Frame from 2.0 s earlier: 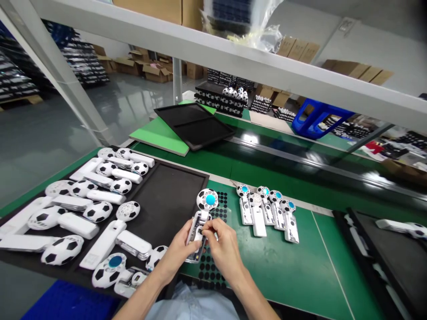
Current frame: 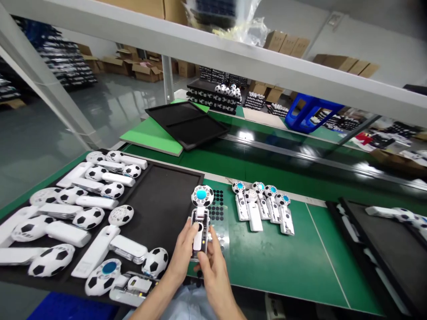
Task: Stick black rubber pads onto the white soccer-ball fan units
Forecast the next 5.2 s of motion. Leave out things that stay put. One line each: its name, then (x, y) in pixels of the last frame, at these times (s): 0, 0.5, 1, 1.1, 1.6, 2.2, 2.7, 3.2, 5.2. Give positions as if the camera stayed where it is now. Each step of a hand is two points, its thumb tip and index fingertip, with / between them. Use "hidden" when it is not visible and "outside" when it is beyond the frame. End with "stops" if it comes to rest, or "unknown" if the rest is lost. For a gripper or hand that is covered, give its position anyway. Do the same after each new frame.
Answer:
white soccer-ball fan: (200, 220) (283, 216) (330, 231) stops
white soccer-ball fan: (147, 271) (145, 264) (143, 260) (151, 243) (174, 230) (189, 234) (194, 234) (194, 236) (323, 210)
black round rubber pad: hidden hidden hidden hidden hidden (205, 231) (194, 241) (195, 243) hidden
left hand: (200, 225)/(203, 223) (200, 211)/(206, 205) (129, 254)/(142, 244) (139, 246)/(144, 239) (183, 236)/(182, 233) (195, 246)/(193, 234) (198, 252)/(199, 230) (199, 253)/(201, 231) unknown
right hand: (202, 251)/(212, 226) (293, 231)/(288, 224) (323, 230)/(319, 225) (289, 229)/(284, 227) (211, 236)/(207, 234) (207, 231)/(205, 234) (200, 241)/(194, 246) (201, 241)/(194, 248) (314, 216)/(314, 214)

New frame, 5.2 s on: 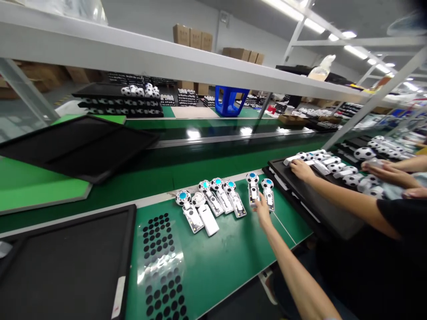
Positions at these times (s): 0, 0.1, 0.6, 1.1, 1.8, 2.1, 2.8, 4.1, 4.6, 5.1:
white soccer-ball fan: (253, 189) (253, 191) (235, 191) stops
white soccer-ball fan: hidden hidden outside outside outside outside outside (161, 264) (217, 234) (259, 212)
black round rubber pad: hidden hidden hidden hidden hidden (152, 298) outside hidden hidden hidden
right hand: (252, 196)/(253, 192) (253, 193)/(254, 190) (201, 264)/(199, 266) (182, 289)/(177, 293) (181, 290)/(175, 293) (155, 295)/(155, 300) outside (161, 305)/(173, 265) unknown

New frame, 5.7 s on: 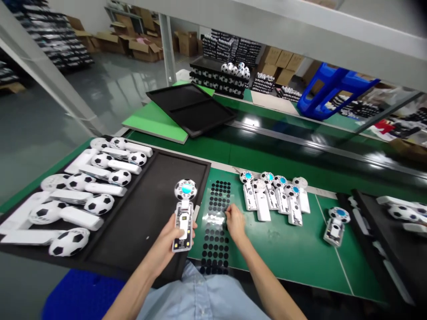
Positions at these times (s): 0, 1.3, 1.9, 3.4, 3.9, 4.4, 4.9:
white soccer-ball fan: (184, 214) (200, 220) (197, 219) hidden (329, 216) stops
white soccer-ball fan: (115, 164) (115, 164) (115, 164) (115, 164) (109, 162) (125, 163) (154, 208)
black round rubber pad: (225, 212) (198, 228) hidden hidden hidden hidden hidden
left hand: (187, 229)/(190, 216) (199, 240)/(200, 214) (196, 225)/(196, 210) (163, 190)/(167, 184) (135, 165)/(135, 164) (129, 166)/(140, 164) (153, 229)/(152, 219)
right hand: (228, 212)/(227, 212) (206, 228)/(199, 234) (209, 237)/(192, 224) unknown

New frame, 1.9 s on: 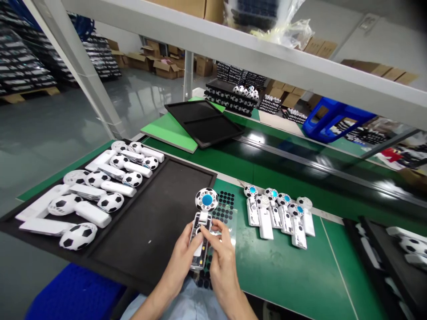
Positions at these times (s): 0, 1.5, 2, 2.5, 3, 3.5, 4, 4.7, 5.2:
white soccer-ball fan: (202, 227) hidden (337, 241) (337, 241) (337, 241) (337, 241) (337, 241) hidden hidden
white soccer-ball fan: (129, 165) (129, 165) (129, 163) (144, 164) (163, 210) (175, 218) (197, 224) (196, 225) (193, 224)
black round rubber pad: hidden hidden hidden hidden hidden (204, 230) (195, 232) (194, 232) hidden
left hand: (204, 230)/(204, 217) (173, 194)/(177, 189) (150, 168)/(150, 167) (147, 169)/(155, 167) (159, 232)/(158, 222) (179, 226)/(172, 221) (199, 241)/(197, 221) (197, 243)/(197, 223) (195, 228)/(195, 216)

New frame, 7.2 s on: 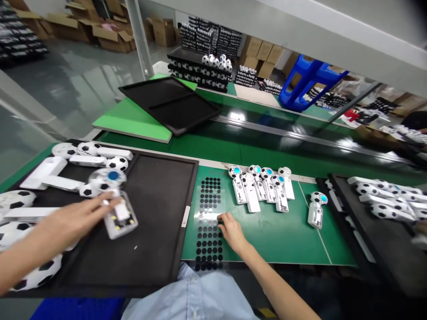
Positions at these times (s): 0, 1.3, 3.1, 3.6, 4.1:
white soccer-ball fan: (115, 203) (181, 231) (211, 211) (265, 212) (316, 212)
white soccer-ball fan: (75, 186) (75, 186) (75, 186) (75, 186) (61, 201)
black round rubber pad: (219, 220) (181, 236) hidden hidden hidden
left hand: (91, 216)/(117, 204) (187, 245)/(182, 229) (205, 217)/(208, 218) (126, 205)/(129, 196) (74, 196)/(81, 195)
right hand: (222, 225)/(217, 221) (188, 233)/(182, 243) (202, 239)/(211, 215) unknown

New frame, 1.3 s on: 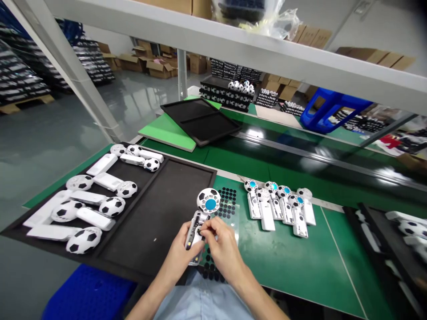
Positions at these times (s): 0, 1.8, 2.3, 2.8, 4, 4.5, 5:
white soccer-ball fan: (202, 223) (229, 214) (281, 224) (339, 236) stops
white soccer-ball fan: (116, 185) (116, 185) (116, 185) (113, 185) (206, 232) stops
black round rubber pad: hidden hidden hidden hidden (219, 229) (205, 241) (204, 242)
left hand: (203, 240)/(200, 226) (220, 220)/(222, 223) (157, 197)/(159, 190) (120, 184)/(124, 184) (210, 243)/(208, 230) (209, 248)/(209, 224) (210, 250)/(210, 224)
right hand: (206, 229)/(200, 236) (216, 241)/(225, 220) unknown

